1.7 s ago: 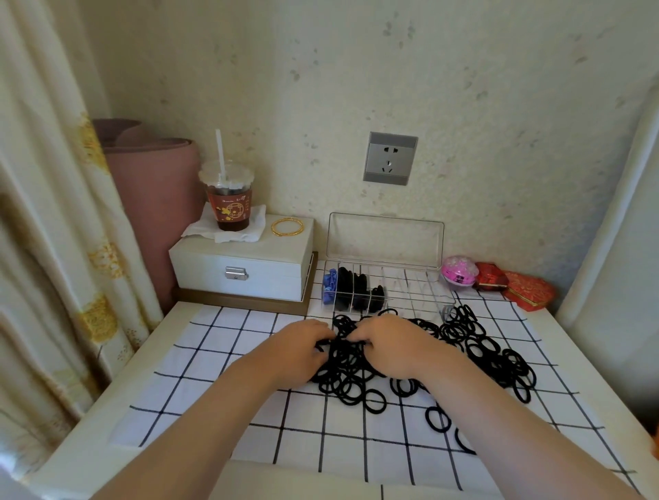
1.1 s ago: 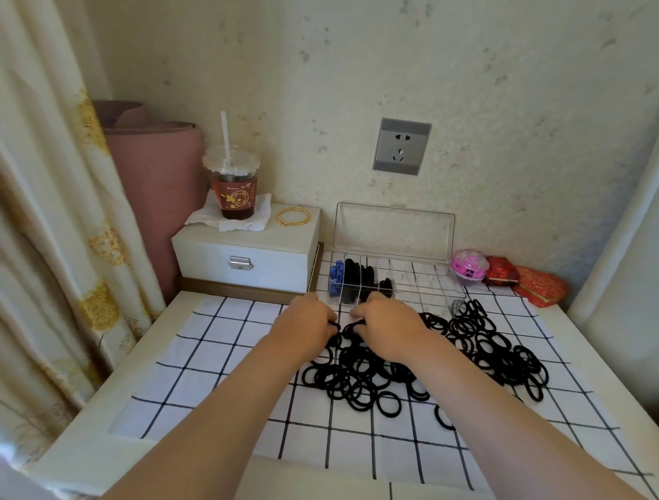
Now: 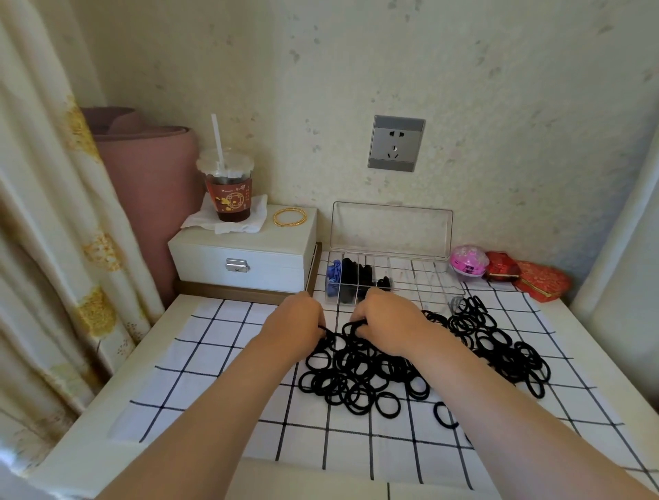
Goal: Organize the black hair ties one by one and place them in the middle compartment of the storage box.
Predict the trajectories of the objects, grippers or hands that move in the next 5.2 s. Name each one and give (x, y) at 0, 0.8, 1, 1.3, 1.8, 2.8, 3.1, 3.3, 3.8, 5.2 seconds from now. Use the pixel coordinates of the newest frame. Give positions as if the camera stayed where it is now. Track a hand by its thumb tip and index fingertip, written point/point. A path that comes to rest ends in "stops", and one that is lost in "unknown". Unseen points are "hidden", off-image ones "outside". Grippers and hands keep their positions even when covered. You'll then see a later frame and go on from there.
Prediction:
bunch of black hair ties: (353, 329) (357, 330) (369, 316) (360, 353) (356, 355) (352, 310) (350, 314) (347, 311) (359, 300) (396, 271)
left hand: (324, 326)/(322, 324) (323, 331)/(327, 325) (320, 322)/(322, 321) (330, 331)/(341, 330) (320, 337)/(322, 338) (355, 299)/(366, 303) (348, 305)/(360, 302) (348, 299)/(360, 297) (345, 301)/(350, 297) (379, 279)/(378, 271)
right hand: (355, 329)/(351, 320) (358, 326)/(342, 328) (368, 305)/(348, 306) (366, 352)/(346, 350) (359, 347)/(352, 347) (359, 300)/(352, 301) (351, 310)/(350, 304) (348, 301)/(354, 289) (356, 296)/(356, 294) (393, 267)/(396, 265)

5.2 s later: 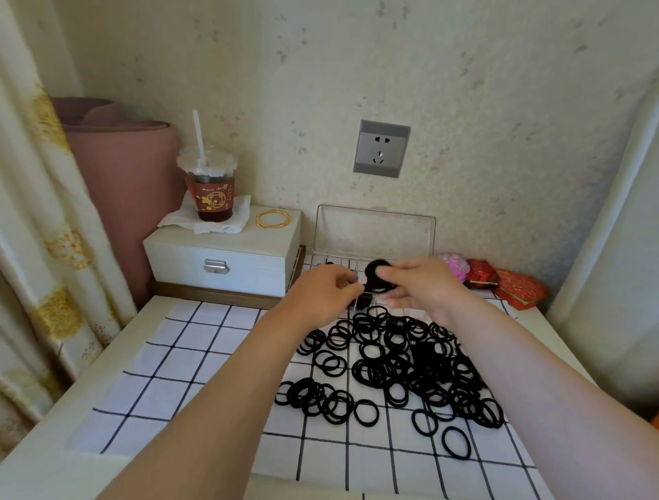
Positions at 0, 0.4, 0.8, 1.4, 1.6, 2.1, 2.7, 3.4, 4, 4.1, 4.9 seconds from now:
bunch of black hair ties: (378, 276) (365, 263) (363, 281) (361, 288) (366, 282) stops
bunch of black hair ties: hidden hidden hidden hidden hidden hidden (322, 393) (334, 377) (337, 360) (340, 363) (360, 365)
left hand: (361, 284)/(360, 276) (351, 290)/(341, 258) (353, 292)/(348, 258) (352, 296)/(349, 262) (351, 298)/(345, 257) (320, 337)/(326, 334) (311, 375)/(321, 370) (320, 367)/(337, 357) (316, 347)/(326, 345) (316, 356)/(332, 350) (318, 336)/(329, 333)
right hand: (375, 272)/(379, 270) (361, 257)/(362, 259) (361, 275)/(371, 278) (364, 285)/(358, 290) (373, 279)/(361, 279) (334, 344)/(322, 346) (340, 382)/(325, 389) (351, 372)/(343, 363) (354, 355)/(350, 355) (361, 352)/(347, 349) (362, 361)/(349, 358)

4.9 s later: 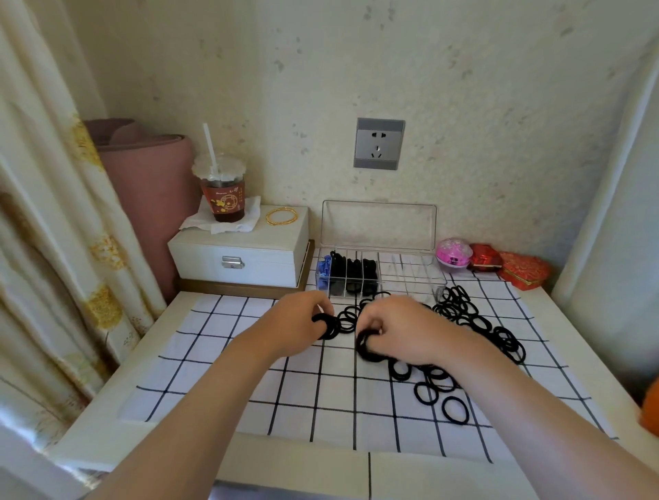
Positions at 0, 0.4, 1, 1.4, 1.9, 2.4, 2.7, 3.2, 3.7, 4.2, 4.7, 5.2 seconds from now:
bunch of black hair ties: (364, 343) (368, 344) (362, 313) (365, 301) (370, 302) (370, 298) (369, 298) (372, 280) (375, 287) (392, 276) (385, 267) (387, 280)
left hand: (326, 320)/(335, 316) (332, 323)/(347, 317) (347, 312)/(355, 310) (363, 299)/(368, 294) (367, 299)/(377, 295) (367, 291)/(375, 281) (367, 291)/(363, 283) (346, 281)/(348, 278) (366, 280)/(374, 276) (360, 269)/(365, 260) (372, 283)/(370, 255) (378, 290)/(377, 259)
right hand: (366, 339)/(354, 337) (376, 333)/(352, 330) (380, 302)/(369, 300) (370, 291)/(354, 283) (368, 295)/(354, 293) (365, 287)/(362, 295) (364, 289)/(361, 294) (370, 275)/(362, 276) (371, 281)/(372, 283) (387, 270)/(390, 272) (382, 269)/(393, 275) (388, 270)/(383, 260)

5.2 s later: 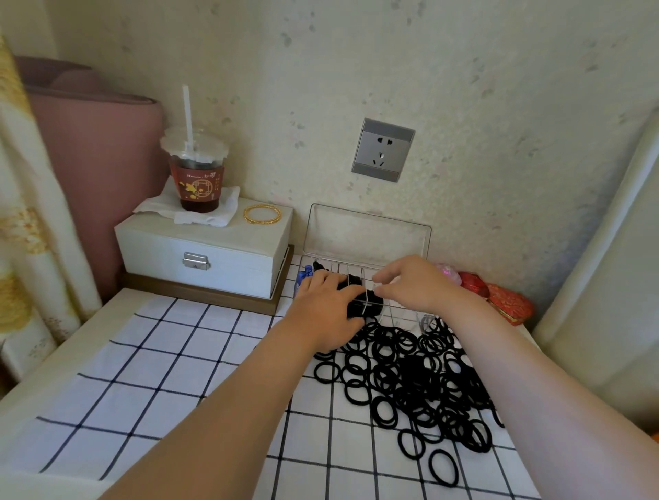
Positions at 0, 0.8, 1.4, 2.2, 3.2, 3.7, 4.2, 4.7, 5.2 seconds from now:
bunch of black hair ties: hidden (292, 347) (303, 351) (367, 333) (353, 335) (357, 350) (362, 314) (364, 315) (367, 319)
left hand: (365, 314)/(367, 277) (270, 316)/(284, 314) (274, 330)/(280, 332) (362, 326)/(365, 321) (328, 347)/(317, 354) (333, 322)/(338, 318) (352, 309)/(355, 303) (358, 313)/(363, 307) (364, 314)/(377, 306)
right hand: (377, 292)/(372, 280) (320, 314)/(300, 312) (307, 345)/(303, 342) (366, 333)/(359, 326) (362, 350)/(350, 316) (366, 350)/(379, 356) (364, 317)/(354, 313) (370, 314)/(364, 311) (367, 321)/(359, 310)

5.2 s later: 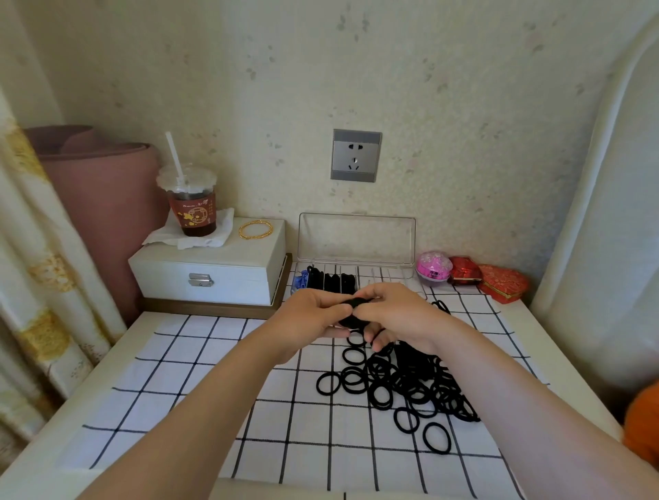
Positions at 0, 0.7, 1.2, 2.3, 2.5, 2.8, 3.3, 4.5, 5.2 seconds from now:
bunch of black hair ties: (354, 312) (362, 298) (366, 267) (365, 284) stops
bunch of black hair ties: hidden hidden hidden hidden hidden hidden hidden (397, 335) (380, 317)
left hand: (350, 308)/(362, 299) (351, 285)/(360, 282) (345, 283)/(346, 263) (350, 287)/(350, 267) (350, 287)/(349, 267) (351, 288)/(350, 265) (372, 313)/(381, 310) (365, 337)/(365, 332) (365, 311)/(370, 304)
right hand: (354, 314)/(348, 305) (355, 291)/(354, 295) (358, 263)/(366, 274) (365, 276)/(365, 278) (366, 278)/(360, 279) (367, 287)/(356, 290) (407, 319)/(386, 316) (401, 336)/(402, 337) (392, 314)/(383, 313)

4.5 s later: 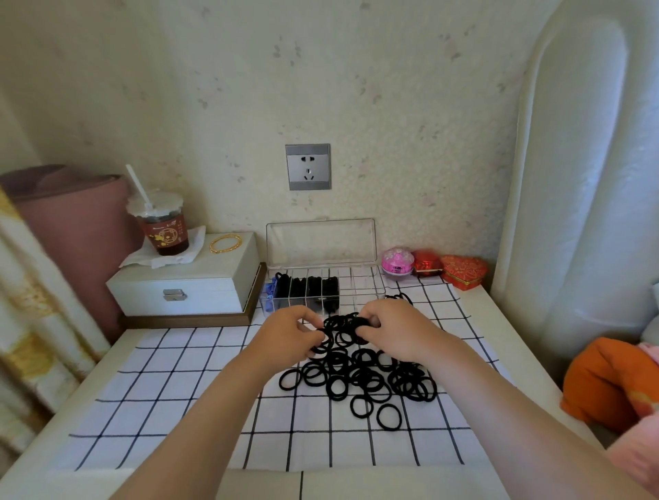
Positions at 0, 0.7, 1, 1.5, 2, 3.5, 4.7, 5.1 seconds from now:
bunch of black hair ties: (352, 328) (333, 311) (329, 308) (308, 306) (301, 310) (323, 310) (337, 292) (333, 292)
left hand: (322, 332)/(322, 328) (322, 308)/(328, 302) (324, 293)/(339, 301) (311, 303)/(319, 298) (304, 304)/(310, 299) (326, 309)/(337, 298) (319, 316)/(323, 283) (318, 316)/(323, 284)
right hand: (356, 328)/(358, 329) (344, 308)/(337, 308) (336, 304)/(333, 306) (316, 300)/(319, 294) (330, 365)/(332, 358) (322, 304)/(324, 310) (348, 287)/(357, 294) (342, 272)/(345, 276)

